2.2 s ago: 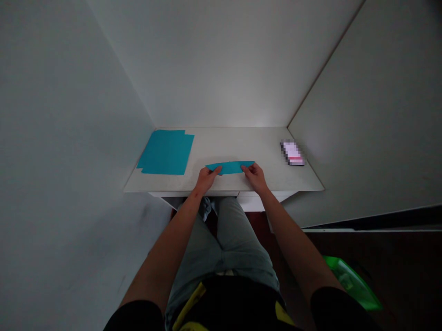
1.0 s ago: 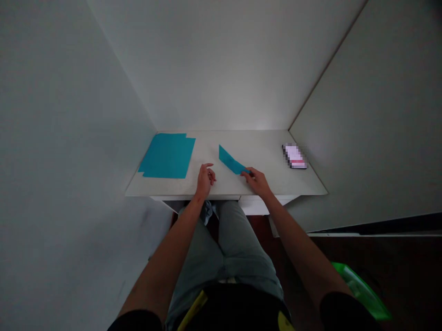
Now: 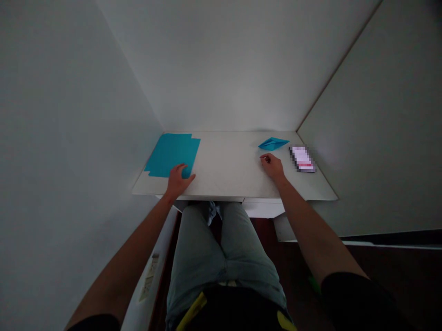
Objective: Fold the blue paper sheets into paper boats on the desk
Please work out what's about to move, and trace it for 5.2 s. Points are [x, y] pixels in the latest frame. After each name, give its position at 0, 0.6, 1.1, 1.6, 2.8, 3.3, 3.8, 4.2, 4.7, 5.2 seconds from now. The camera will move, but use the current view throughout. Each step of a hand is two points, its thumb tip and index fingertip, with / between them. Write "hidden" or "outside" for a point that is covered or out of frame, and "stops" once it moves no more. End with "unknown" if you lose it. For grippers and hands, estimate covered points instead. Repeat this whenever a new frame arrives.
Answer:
blue paper sheet: [176, 157] [198, 168] [229, 170] [231, 165] [228, 169] [227, 170] [235, 186] [237, 172] [236, 176] [236, 185]
left hand: [194, 175]/[188, 167] [211, 182]/[216, 179] [242, 176]/[239, 161] [220, 175]/[199, 157] [218, 180]/[223, 177] [224, 184]/[227, 175] [222, 193]/[227, 190] [223, 167]/[220, 167] [225, 175]/[227, 166] [231, 198]/[231, 182]
right hand: [262, 160]/[260, 158] [254, 161]/[257, 156] [242, 178]/[241, 175] [241, 180]/[240, 173] [215, 174]/[211, 163] [243, 175]/[240, 166] [257, 194]/[251, 189] [251, 167]/[249, 167] [248, 177]/[245, 167] [244, 198]/[240, 184]

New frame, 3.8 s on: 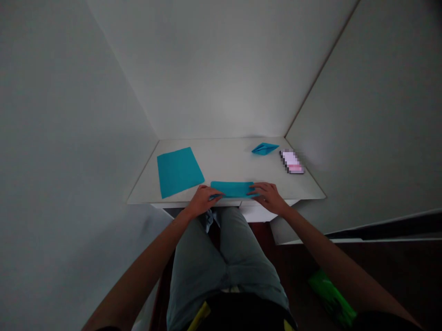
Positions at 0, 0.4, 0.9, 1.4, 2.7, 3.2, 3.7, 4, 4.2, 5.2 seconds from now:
blue paper sheet: [233, 189] [233, 176] [232, 181] [232, 189] [232, 188] [233, 191] [233, 189] [232, 190] [234, 183] [235, 198]
left hand: [220, 197]/[224, 195] [219, 172]/[217, 172] [221, 180]/[223, 171] [228, 202]/[228, 186] [226, 198]/[223, 198] [224, 187]/[224, 187] [223, 206]/[225, 192] [217, 201]/[221, 198] [218, 184]/[217, 185] [216, 199]/[220, 195]
right hand: [253, 197]/[247, 192] [246, 171]/[244, 172] [243, 181]/[240, 171] [241, 202]/[237, 188] [243, 201]/[239, 189] [246, 188]/[241, 177] [245, 207]/[238, 190] [248, 199]/[241, 196] [250, 184]/[246, 184] [255, 198]/[248, 195]

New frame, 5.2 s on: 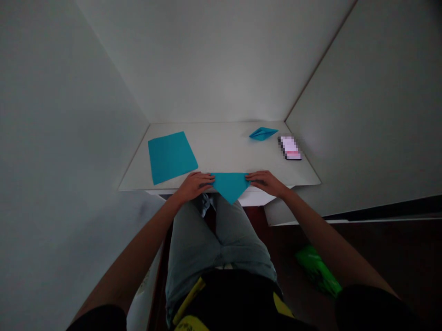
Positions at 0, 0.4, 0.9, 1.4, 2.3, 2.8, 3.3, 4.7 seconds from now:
blue paper sheet: [230, 185] [231, 184] [230, 183] [231, 182] [232, 161] [231, 161] [228, 161] [227, 166]
left hand: [211, 185]/[215, 181] [215, 183]/[212, 171] [215, 180]/[211, 170] [213, 176]/[212, 174] [218, 170]/[216, 169] [218, 171]/[218, 167] [216, 169]/[216, 164] [218, 171]/[218, 167]
right hand: [250, 184]/[244, 181] [247, 179]/[245, 168] [246, 183]/[244, 170] [246, 176]/[246, 169] [250, 162]/[251, 162] [248, 167]/[246, 161] [247, 166]/[245, 161] [238, 168]/[234, 163]

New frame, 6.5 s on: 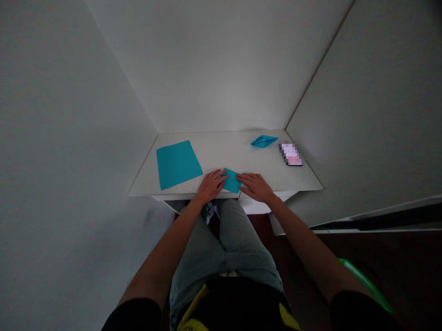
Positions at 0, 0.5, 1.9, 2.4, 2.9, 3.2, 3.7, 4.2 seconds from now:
blue paper sheet: [232, 180] [231, 184] [232, 176] [232, 176] [230, 174] [232, 171] [233, 176] [231, 167]
left hand: [225, 183]/[230, 176] [223, 186]/[227, 184] [237, 183]/[232, 172] [235, 184]/[233, 169] [225, 176]/[229, 168] [227, 177]/[227, 174] [229, 173]/[230, 176] [217, 165]/[215, 171]
right hand: [240, 188]/[235, 179] [239, 189]/[236, 184] [236, 175]/[235, 172] [231, 179]/[231, 172] [239, 175]/[236, 170] [238, 174]/[238, 172] [238, 172]/[240, 174] [247, 165]/[251, 167]

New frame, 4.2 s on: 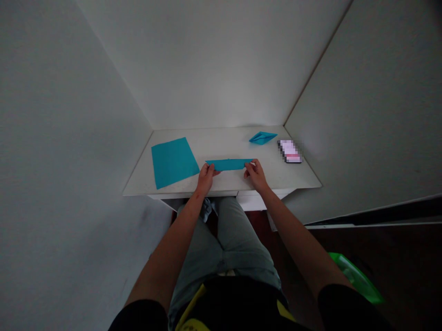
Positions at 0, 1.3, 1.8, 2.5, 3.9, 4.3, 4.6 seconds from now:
blue paper sheet: [229, 165] [226, 169] [233, 170] [266, 150] [268, 145] stops
blue paper sheet: [173, 162] [173, 162] [173, 162] [173, 162] [226, 166] [226, 175] [225, 171]
left hand: [215, 162]/[212, 169] [208, 161]/[214, 167] [219, 165]/[217, 172] [216, 163]/[220, 166] [216, 158]/[214, 158] [226, 166]/[219, 154] [226, 168]/[216, 157]
right hand: [245, 162]/[249, 164] [238, 173]/[239, 165] [248, 172]/[250, 168] [274, 156]/[277, 150] [248, 168]/[239, 164] [243, 171]/[243, 156] [237, 182]/[233, 170]

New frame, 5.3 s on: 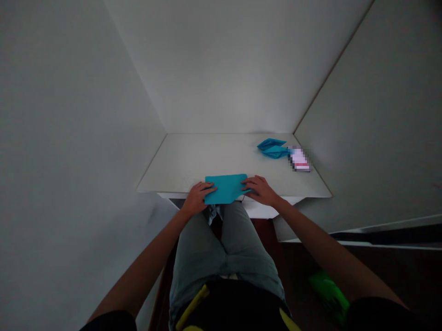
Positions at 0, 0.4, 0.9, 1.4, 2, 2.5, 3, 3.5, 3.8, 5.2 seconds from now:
blue paper sheet: [226, 188] [231, 171] [230, 180] [231, 183] [230, 185] [230, 187] [231, 176] [229, 185] [231, 190] [232, 186]
left hand: [213, 199]/[218, 189] [216, 165]/[216, 168] [230, 188]/[228, 171] [228, 196]/[228, 179] [224, 182]/[226, 173] [218, 200]/[224, 188] [217, 173]/[213, 165] [215, 198]/[219, 190] [217, 188]/[216, 179] [218, 186]/[215, 179]
right hand: [244, 195]/[242, 190] [247, 162]/[246, 166] [235, 191]/[231, 177] [236, 196]/[233, 180] [240, 182]/[233, 173] [244, 200]/[239, 185] [249, 173]/[248, 166] [246, 202]/[242, 186] [249, 195]/[243, 190] outside

